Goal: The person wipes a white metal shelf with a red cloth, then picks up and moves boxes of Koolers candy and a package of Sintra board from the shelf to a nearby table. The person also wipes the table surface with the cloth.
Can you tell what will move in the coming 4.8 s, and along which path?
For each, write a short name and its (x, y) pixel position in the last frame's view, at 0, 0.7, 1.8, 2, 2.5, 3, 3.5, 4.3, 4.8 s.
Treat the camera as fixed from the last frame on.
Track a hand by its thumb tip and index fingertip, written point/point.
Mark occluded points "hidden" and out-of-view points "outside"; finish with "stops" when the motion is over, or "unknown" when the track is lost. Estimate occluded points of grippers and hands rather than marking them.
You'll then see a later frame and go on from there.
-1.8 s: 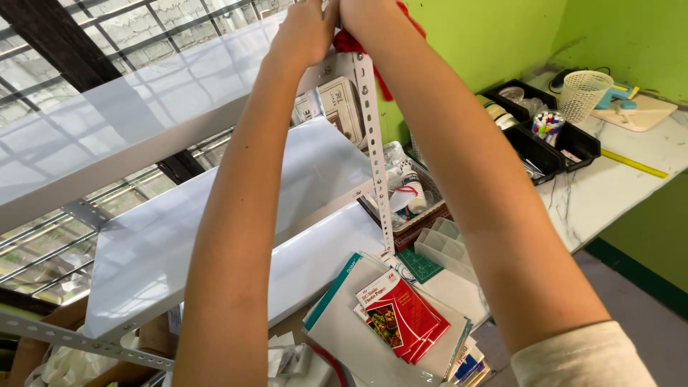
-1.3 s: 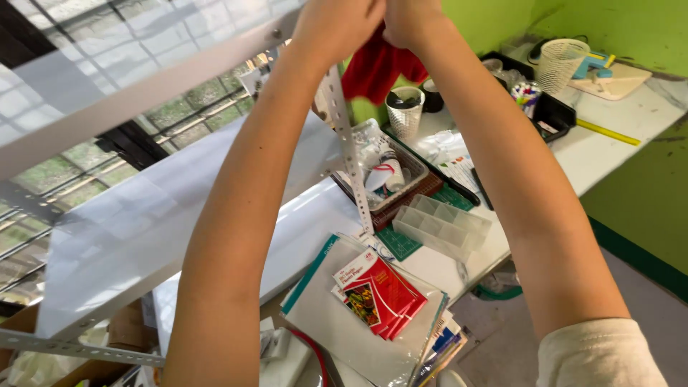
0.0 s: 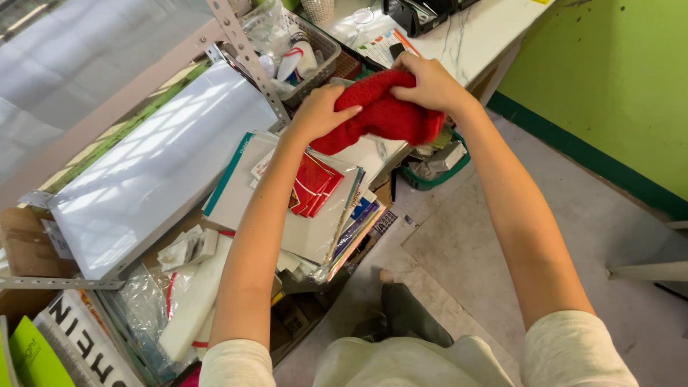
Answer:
red cloth: (378, 111) (432, 130) (423, 87) (423, 87) (423, 87) hidden hidden hidden hidden
left hand: (359, 111)/(343, 100) (426, 111)/(415, 113) (408, 111)/(398, 103) (379, 133)/(362, 127) (274, 276)/(258, 273) outside outside outside outside
right hand: (394, 91)/(395, 72) (434, 117)/(445, 84) (412, 105)/(398, 88) (383, 132)/(363, 115) (285, 282)/(250, 278) outside outside outside outside

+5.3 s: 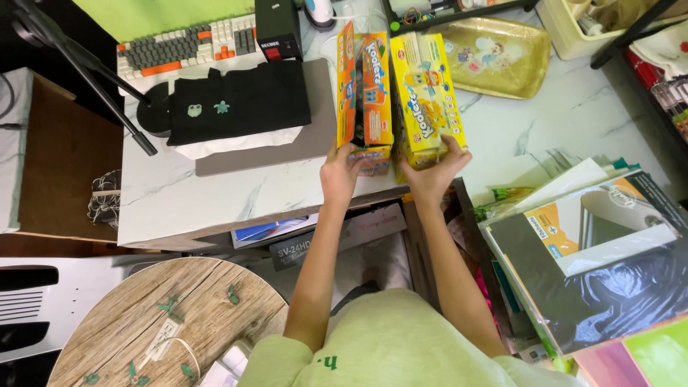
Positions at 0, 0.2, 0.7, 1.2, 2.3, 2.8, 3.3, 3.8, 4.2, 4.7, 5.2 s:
orange Koolers box: (364, 95) (357, 117) (348, 180) (242, 290) outside outside outside outside stops
yellow Koolers box: (427, 97) (427, 117) (414, 179) (278, 286) outside outside outside outside stops
left hand: (363, 158)/(352, 148) (357, 181)/(343, 174) (351, 243)/(334, 238) (269, 332)/(246, 328) outside outside outside outside outside outside (303, 359)/(304, 340)
right hand: (406, 156)/(447, 136) (407, 167)/(453, 150) (396, 231)/(439, 213) (304, 309)/(337, 292) outside outside outside/(62, 376) outside/(51, 386) outside outside (314, 375)/(321, 338)

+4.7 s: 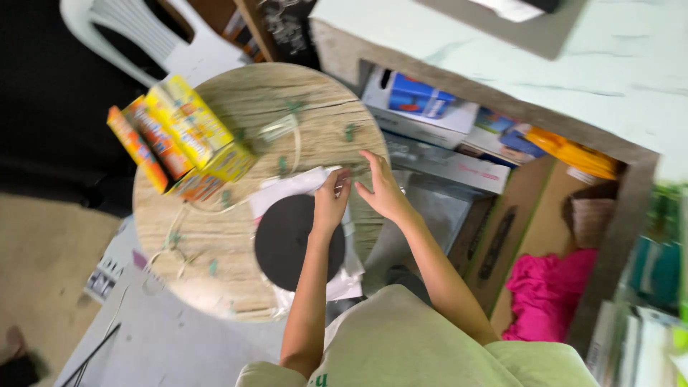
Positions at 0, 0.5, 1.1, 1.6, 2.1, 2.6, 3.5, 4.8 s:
left hand: (347, 181)/(346, 169) (498, 179)/(501, 167) (666, 161)/(681, 152) outside outside outside outside outside
right hand: (355, 185)/(362, 150) (518, 185)/(550, 152) outside outside outside outside outside outside

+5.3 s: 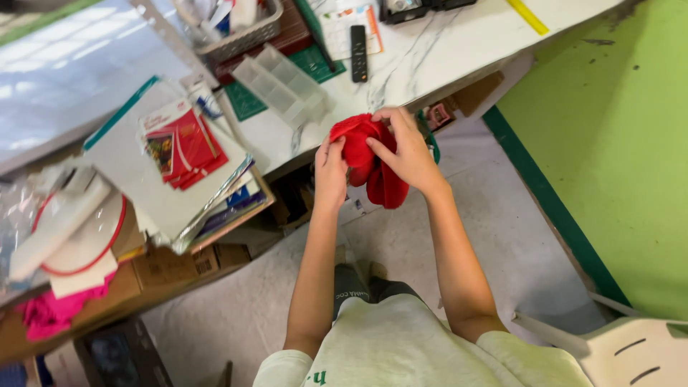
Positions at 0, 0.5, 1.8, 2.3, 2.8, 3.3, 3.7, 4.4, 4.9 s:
red cloth: (369, 158) (273, 229) outside outside outside outside outside outside outside
left hand: (339, 137)/(347, 126) (227, 244)/(212, 229) outside outside outside outside outside outside outside
right hand: (370, 140)/(376, 119) (295, 192)/(287, 195) outside outside outside outside outside outside outside

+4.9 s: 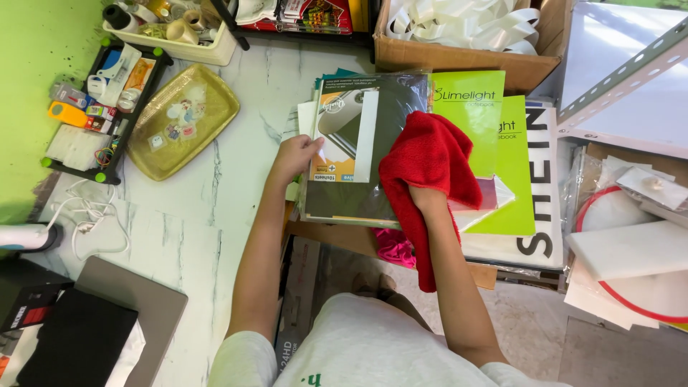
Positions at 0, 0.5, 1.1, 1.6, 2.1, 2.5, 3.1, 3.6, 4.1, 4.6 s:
red cloth: (428, 167) (433, 168) (452, 172) (357, 205) (248, 254) (199, 294) (208, 308) (198, 317) (174, 303) (174, 304)
dark plastic-wrapped sheet package: (365, 148) (367, 155) (356, 184) (231, 263) (159, 313) (138, 289) (161, 282) (161, 280) (169, 258) (168, 261)
left hand: (320, 138)/(313, 156) (322, 144)/(327, 151) (315, 182)/(317, 170) (198, 279)/(188, 261) (159, 315)/(152, 306) (114, 327)/(124, 306) (131, 323)/(147, 300) (120, 336)/(135, 314) (170, 316)/(176, 305) (170, 319)/(175, 309)
right hand: (407, 165)/(416, 147) (415, 160)/(427, 139) (438, 172)/(450, 148) (363, 180)/(352, 164) (238, 251)/(234, 239) (198, 321)/(180, 303) (203, 336)/(187, 327) (212, 317)/(193, 308) (175, 342)/(151, 330) (168, 347)/(151, 332)

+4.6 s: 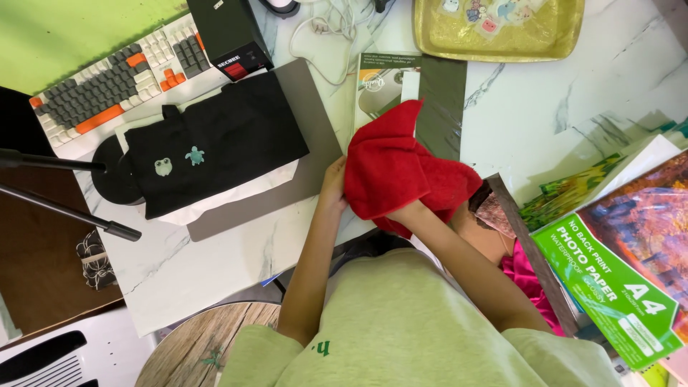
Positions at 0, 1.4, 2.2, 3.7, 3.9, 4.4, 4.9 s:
red cloth: (400, 167) (404, 138) (407, 132) (389, 157) (411, 168) (447, 175) (452, 174)
dark plastic-wrapped sheet package: (410, 120) (411, 121) (394, 135) (387, 126) (390, 132) (400, 135) (407, 138)
left hand: (353, 158)/(361, 154) (349, 155)/(363, 149) (386, 145)/(366, 119) (334, 145)/(344, 131) (342, 145)/(343, 134) (353, 141)/(343, 134) (375, 131)/(362, 121)
right hand: (359, 188)/(360, 162) (374, 113)/(372, 92) (383, 113)/(383, 89) (353, 184)/(355, 156) (388, 183)/(394, 159) (440, 169)/(455, 157) (450, 167)/(456, 155)

